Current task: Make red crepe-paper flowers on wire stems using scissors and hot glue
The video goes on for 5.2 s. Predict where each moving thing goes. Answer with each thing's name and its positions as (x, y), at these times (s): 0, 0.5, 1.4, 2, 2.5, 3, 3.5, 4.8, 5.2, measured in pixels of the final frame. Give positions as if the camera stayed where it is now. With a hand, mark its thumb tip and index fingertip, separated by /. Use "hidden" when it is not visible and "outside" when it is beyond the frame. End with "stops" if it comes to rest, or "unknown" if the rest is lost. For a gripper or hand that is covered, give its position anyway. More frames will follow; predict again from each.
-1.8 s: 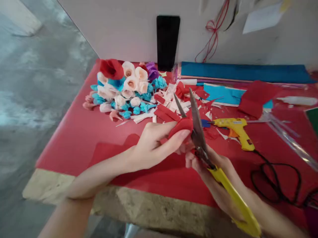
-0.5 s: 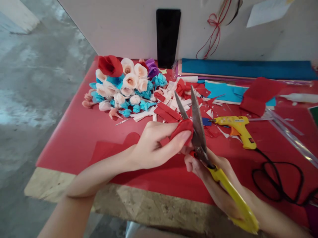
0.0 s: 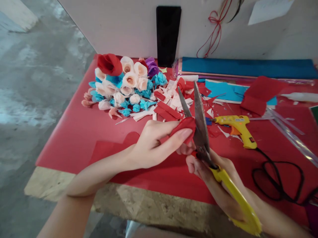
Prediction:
large scissors with yellow and red handles: (207, 157) (215, 152) (205, 158) (205, 157) (207, 157) (218, 151) (211, 154) (206, 158) (209, 155)
red crepe-paper petal piece: (184, 127) (179, 124) (178, 132) (179, 133) (179, 131) (180, 133) (181, 130) (176, 132) (175, 132)
left hand: (191, 132)/(189, 151) (187, 128)/(182, 149) (188, 136)/(184, 154) (189, 136)/(185, 155) (188, 134)/(181, 152) (188, 137)/(172, 153) (190, 132)/(191, 148) (185, 136)/(176, 153) (185, 137)/(174, 155)
right hand: (193, 161)/(196, 171) (199, 158)/(195, 155) (197, 166)/(187, 163) (192, 162)/(189, 164) (195, 163)/(188, 160) (202, 158)/(195, 155) (202, 162)/(194, 157) (192, 162)/(189, 161) (196, 158)/(194, 161)

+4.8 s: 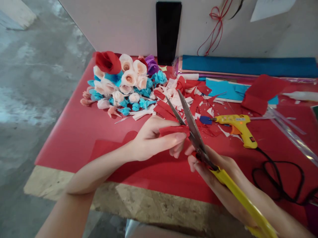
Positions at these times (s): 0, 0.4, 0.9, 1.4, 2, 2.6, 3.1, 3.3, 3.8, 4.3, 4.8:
large scissors with yellow and red handles: (206, 158) (209, 155) (221, 145) (235, 150) (236, 145) (249, 135) (204, 155) (206, 156) (205, 157) (204, 156) (207, 156)
red crepe-paper petal piece: (176, 132) (175, 131) (189, 149) (199, 155) (203, 151) (197, 147) (181, 124) (181, 126) (182, 128) (183, 129) (186, 127)
left hand: (184, 136)/(175, 153) (184, 137)/(173, 155) (195, 158)/(181, 170) (188, 121)/(191, 173) (204, 158)/(188, 164) (201, 153)/(191, 170) (189, 129)/(187, 151) (190, 130)/(185, 154) (191, 134)/(187, 156) (190, 136)/(184, 155) (194, 134)/(187, 154)
right hand: (192, 162)/(188, 161) (195, 158)/(193, 161) (200, 152)/(200, 151) (210, 152)/(211, 154) (209, 148)/(210, 145) (222, 140)/(214, 128) (193, 158)/(189, 164) (193, 158)/(189, 160) (191, 158)/(189, 162) (192, 158)/(188, 160) (194, 160)/(190, 163)

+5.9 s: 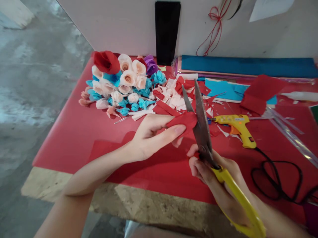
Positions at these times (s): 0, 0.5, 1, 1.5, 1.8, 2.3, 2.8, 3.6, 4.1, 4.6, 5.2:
large scissors with yellow and red handles: (209, 155) (209, 154) (242, 139) (261, 137) (280, 141) (258, 140) (229, 149) (204, 160) stops
red crepe-paper petal piece: (183, 122) (178, 121) (191, 147) (204, 151) (209, 152) (203, 151) (181, 130) (180, 129) (182, 129) (184, 129) (182, 128)
left hand: (184, 127)/(176, 146) (178, 126)/(170, 144) (190, 153)/(172, 158) (201, 136)/(200, 161) (204, 154)/(192, 163) (206, 164)/(191, 166) (190, 137)/(186, 160) (189, 136)/(186, 157) (189, 136)/(185, 158) (191, 136)/(185, 157) (191, 135)/(173, 157)
right hand: (196, 161)/(191, 159) (196, 163)/(187, 153) (201, 149)/(209, 134) (211, 149)/(224, 134) (219, 147)/(232, 135) (208, 151)/(215, 136) (204, 155)/(202, 149) (189, 162)/(187, 160) (191, 158)/(182, 157) (190, 160)/(184, 161) (193, 161)/(189, 165)

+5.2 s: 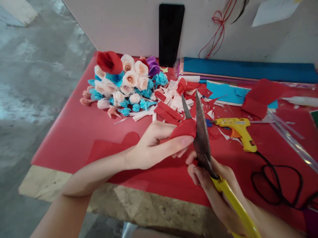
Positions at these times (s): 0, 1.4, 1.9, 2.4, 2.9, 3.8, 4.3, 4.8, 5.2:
large scissors with yellow and red handles: (207, 163) (214, 161) (208, 161) (210, 160) (210, 160) (209, 159) (246, 133) (257, 138) (290, 139)
red crepe-paper petal piece: (184, 130) (176, 122) (183, 126) (188, 133) (189, 132) (187, 129) (197, 150) (204, 161) (204, 158)
left hand: (194, 138)/(175, 159) (178, 123)/(166, 146) (181, 129)/(174, 152) (190, 136)/(176, 158) (192, 135)/(182, 159) (191, 134)/(182, 156) (199, 156)/(181, 169) (211, 155)/(195, 181) (203, 159)/(191, 169)
right hand: (194, 164)/(190, 167) (198, 163)/(193, 167) (193, 161)/(188, 159) (198, 161)/(192, 163) (199, 160)/(188, 158) (196, 164)/(191, 164) (203, 153)/(209, 145) (209, 150)/(215, 143) (220, 153)/(241, 137)

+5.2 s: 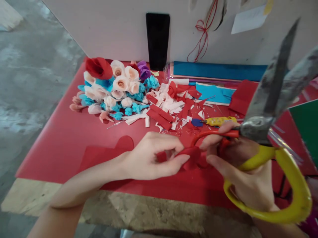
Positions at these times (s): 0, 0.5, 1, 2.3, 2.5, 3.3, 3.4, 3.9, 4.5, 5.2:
large scissors with yellow and red handles: (258, 134) (235, 139) (223, 141) (192, 159) (192, 159) (196, 161) (197, 160) (196, 159) (194, 161) (193, 159)
red crepe-paper petal piece: (190, 157) (187, 159) (176, 140) (171, 134) (172, 134) (172, 131) (172, 130) (169, 128) (157, 126) (161, 129)
left hand: (189, 157)/(179, 168) (192, 167)/(182, 176) (185, 146)/(178, 166) (179, 140)/(175, 161) (178, 139)/(175, 159) (179, 136)/(173, 163) (178, 135)/(172, 161) (174, 131)/(162, 155) (164, 128)/(147, 147) (167, 132)/(148, 149)
right hand: (205, 151)/(221, 134) (195, 155)/(203, 139) (202, 151)/(197, 145) (180, 163)/(172, 159) (180, 163)/(170, 155) (184, 165)/(177, 162) (185, 167)/(181, 168) (186, 165)/(180, 162) (183, 169)/(179, 168) (188, 172)/(178, 157)

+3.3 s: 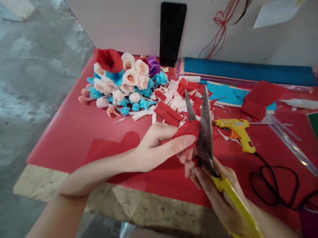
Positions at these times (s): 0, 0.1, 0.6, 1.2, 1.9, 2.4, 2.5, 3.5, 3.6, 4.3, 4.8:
large scissors with yellow and red handles: (208, 163) (209, 163) (208, 161) (205, 163) (204, 161) (203, 161) (205, 159) (204, 160) (204, 160) (214, 154) (243, 139)
red crepe-paper petal piece: (188, 131) (188, 130) (184, 127) (171, 124) (175, 127) (177, 130) (179, 131) (178, 129) (177, 129) (177, 131) (197, 158)
left hand: (196, 136)/(187, 164) (195, 135)/(186, 162) (191, 130)/(176, 155) (179, 127)/(159, 145) (182, 131)/(160, 148) (184, 134)/(163, 150) (186, 134)/(166, 152) (186, 133)/(166, 151) (185, 132)/(165, 150) (184, 135)/(164, 151) (201, 166)/(183, 175)
right hand: (194, 166)/(187, 163) (196, 169)/(191, 170) (197, 166)/(190, 164) (193, 170)/(188, 169) (197, 174)/(187, 158) (191, 164)/(187, 161) (192, 163)/(187, 160) (193, 164)/(189, 165) (193, 164)/(189, 164) (200, 160)/(195, 154) (204, 156)/(212, 137)

